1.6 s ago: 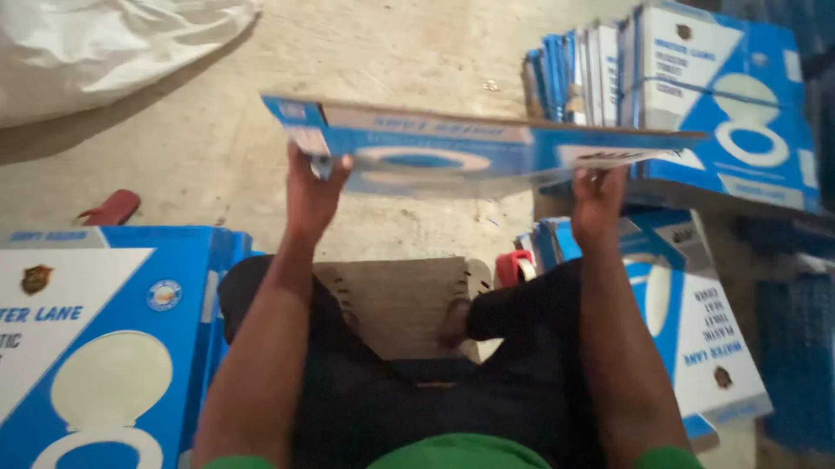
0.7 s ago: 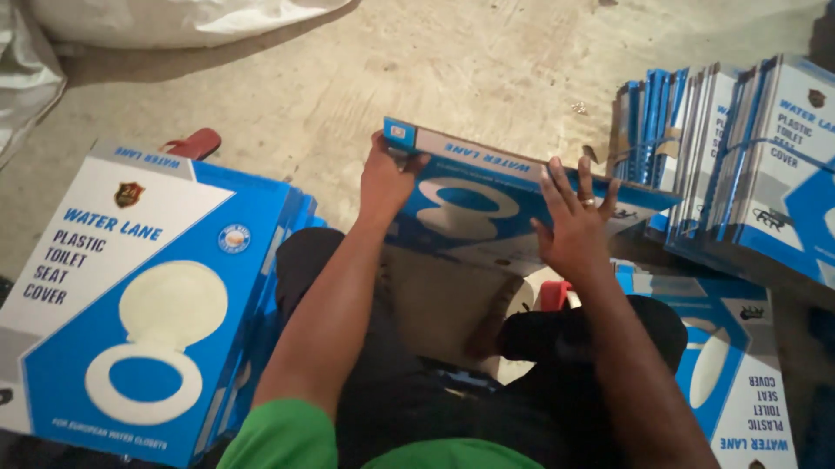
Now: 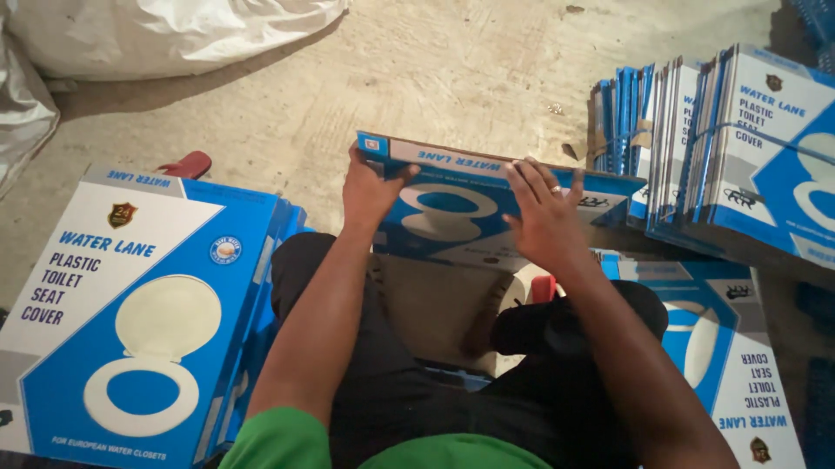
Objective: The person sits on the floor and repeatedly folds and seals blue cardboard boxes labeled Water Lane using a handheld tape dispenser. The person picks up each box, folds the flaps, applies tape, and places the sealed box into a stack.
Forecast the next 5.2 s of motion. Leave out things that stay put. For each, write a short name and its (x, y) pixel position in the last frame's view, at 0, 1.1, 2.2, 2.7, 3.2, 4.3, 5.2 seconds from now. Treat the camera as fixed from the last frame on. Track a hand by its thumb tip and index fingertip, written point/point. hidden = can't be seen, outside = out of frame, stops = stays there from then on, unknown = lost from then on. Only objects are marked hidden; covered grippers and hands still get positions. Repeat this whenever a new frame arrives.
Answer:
blue and white Water Lane cardboard box: (483, 206) (482, 213) (484, 198) (485, 193) (491, 193) (495, 214) (501, 224)
left hand: (417, 169)/(366, 141) (429, 198)/(389, 132) (388, 167)/(383, 137) (395, 161)/(368, 124) (403, 152)/(388, 130) (417, 156)/(386, 130) (470, 188)/(475, 118)
right hand: (506, 217)/(508, 169) (473, 183)/(470, 179) (589, 208)/(634, 189) (597, 202)/(631, 176) (629, 159)/(640, 165) (576, 192)/(632, 148) (540, 208)/(540, 179)

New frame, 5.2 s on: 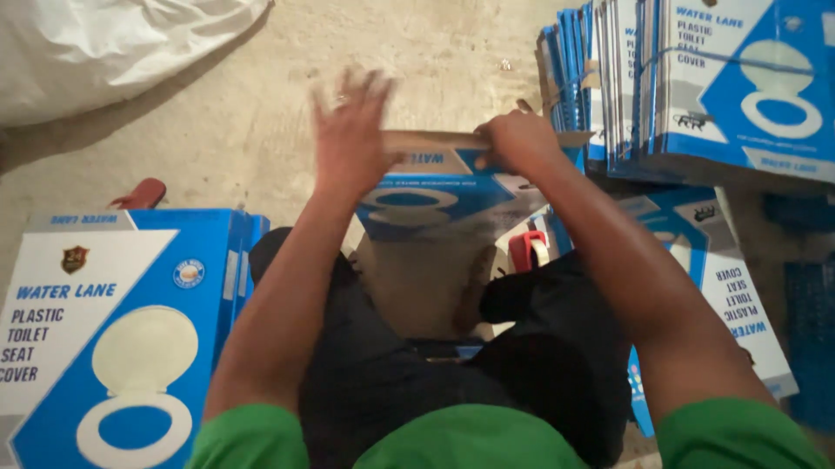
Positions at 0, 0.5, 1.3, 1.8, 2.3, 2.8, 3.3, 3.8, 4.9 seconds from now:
blue and white Water Lane cardboard box: (444, 186) (457, 169) (446, 183) (458, 175) (464, 158) (467, 161) (468, 161) (463, 165) (447, 172)
left hand: (404, 156)/(388, 82) (428, 169)/(439, 128) (470, 175)/(490, 133) (466, 174)/(495, 146) (459, 168)/(488, 140) (459, 175)/(494, 144) (463, 173)/(492, 142) (443, 176)/(475, 146) (466, 176)/(496, 153)
right hand: (482, 163)/(477, 135) (481, 156)/(469, 132) (514, 175)/(528, 128) (635, 230)/(622, 228) (528, 293)/(542, 281) (520, 273)/(534, 274) (520, 273)/(534, 282) (527, 297)/(533, 298) (587, 198)/(584, 193)

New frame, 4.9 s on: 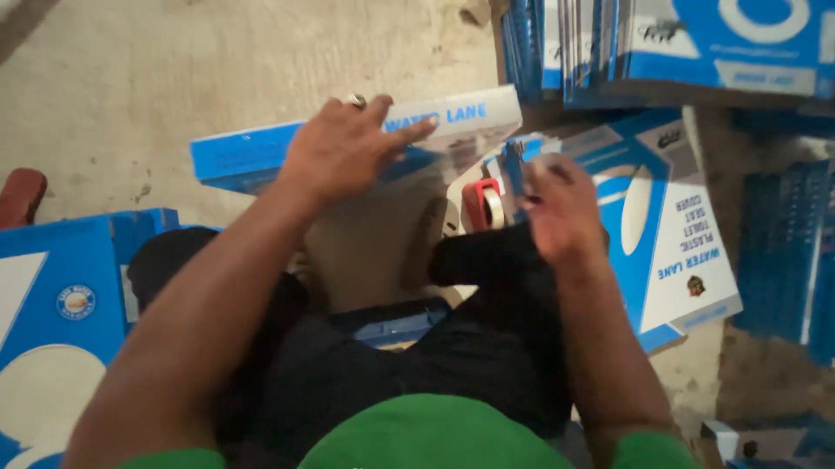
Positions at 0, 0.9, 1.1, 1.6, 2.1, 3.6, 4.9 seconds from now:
blue and white Water Lane cardboard box: (372, 154) (360, 160) (358, 160) (355, 157) (390, 139) (375, 156) (351, 158)
left hand: (396, 157)/(431, 124) (387, 156)/(425, 130) (382, 155)/(421, 130) (383, 151)/(419, 128) (334, 173)/(347, 108) (292, 188)/(291, 159) (286, 182)/(281, 149)
right hand: (544, 171)/(541, 164) (471, 132)/(509, 118) (468, 150)/(506, 107) (470, 103)/(484, 94) (489, 105)/(501, 36) (497, 243)/(508, 243) (502, 269)/(501, 272)

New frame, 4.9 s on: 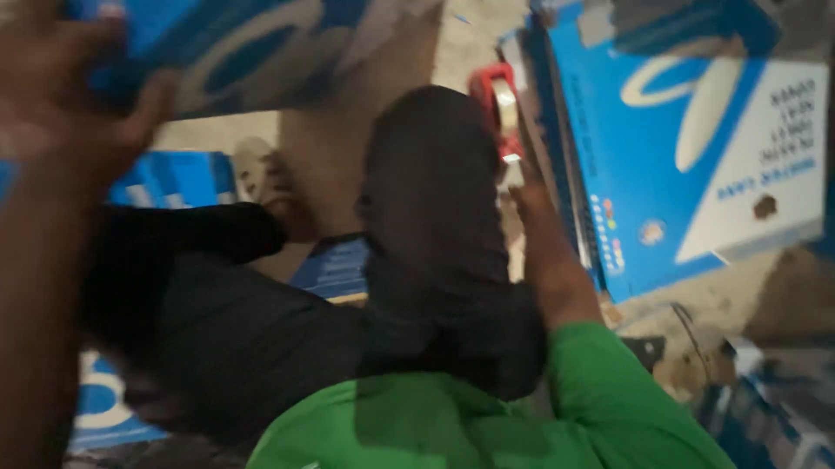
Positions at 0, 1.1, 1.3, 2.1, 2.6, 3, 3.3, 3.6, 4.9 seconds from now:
blue and white Water Lane cardboard box: (248, 52) (199, 1) outside (216, 25) (213, 32) (121, 56) outside outside hidden
blue and white Water Lane cardboard box: (678, 137) (678, 137) (678, 137) (678, 137) (678, 137) (678, 137) hidden hidden (696, 148)
left hand: (159, 93)/(118, 42) (177, 102)/(137, 48) (181, 104)/(139, 51) (176, 107)/(139, 57) (183, 100)/(145, 54) (85, 93)/(22, 54) outside outside (125, 205)/(110, 213)
right hand: (517, 191)/(517, 195) (199, 30)/(231, 50) (221, 26)/(253, 44) (228, 50)/outside (216, 56)/outside (302, 105)/outside (393, 85)/(429, 32) (389, 110)/(401, 69) (601, 229)/(625, 213)

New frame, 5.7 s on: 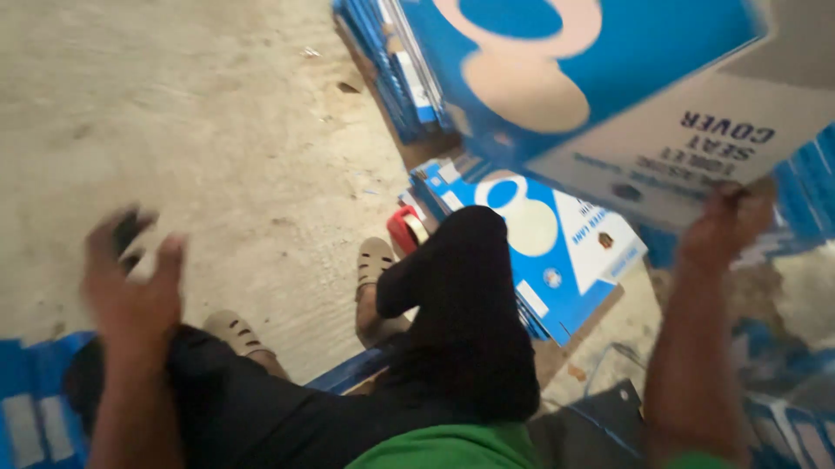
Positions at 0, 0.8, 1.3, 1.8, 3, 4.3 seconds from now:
blue and white Water Lane cardboard box: (626, 85) (153, 243) (123, 278) (82, 300) (133, 258) (183, 212)
left hand: (175, 244)/(135, 223) (89, 234)/(70, 234) (96, 237)/(20, 249) (96, 246)/(20, 249) (152, 246)/(89, 214) (86, 240)/(30, 230)
right hand: (733, 178)/(739, 171) (350, 116)/(360, 67) (287, 158)/(311, 137) (218, 149)/(223, 129) (204, 203)/(192, 185) (355, 123)/(354, 84)

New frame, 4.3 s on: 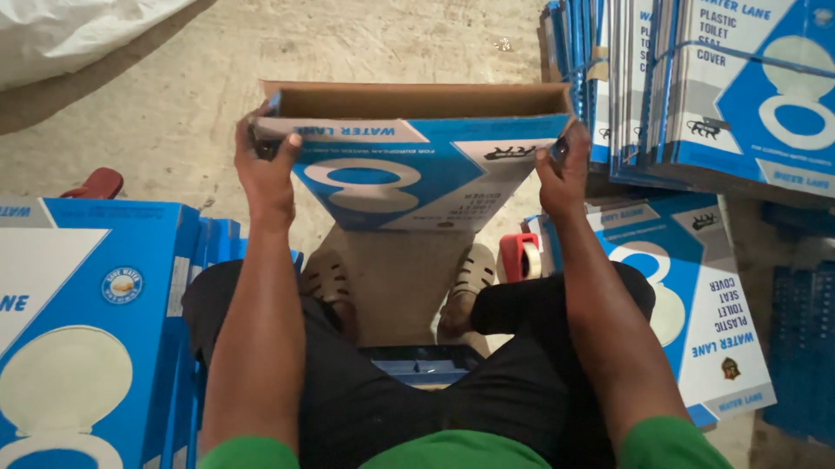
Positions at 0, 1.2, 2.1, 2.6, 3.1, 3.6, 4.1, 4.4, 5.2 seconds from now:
blue and white Water Lane cardboard box: (415, 163) (412, 175) (413, 178) (418, 168) (416, 173) (423, 176) stops
left hand: (300, 139)/(268, 110) (308, 130)/(275, 122) (317, 136)/(274, 120) (362, 172)/(348, 144) (297, 170)/(290, 164) (347, 184)/(344, 107) (374, 159)/(391, 133) (390, 171)/(397, 140) (423, 177)/(449, 130)
right hand: (542, 153)/(566, 120) (532, 148)/(561, 136) (444, 170)/(442, 146) (460, 168)/(451, 143) (478, 165)/(464, 148) (479, 166)/(469, 148) (464, 170)/(470, 157) (491, 173)/(514, 116) (519, 165)/(555, 112)

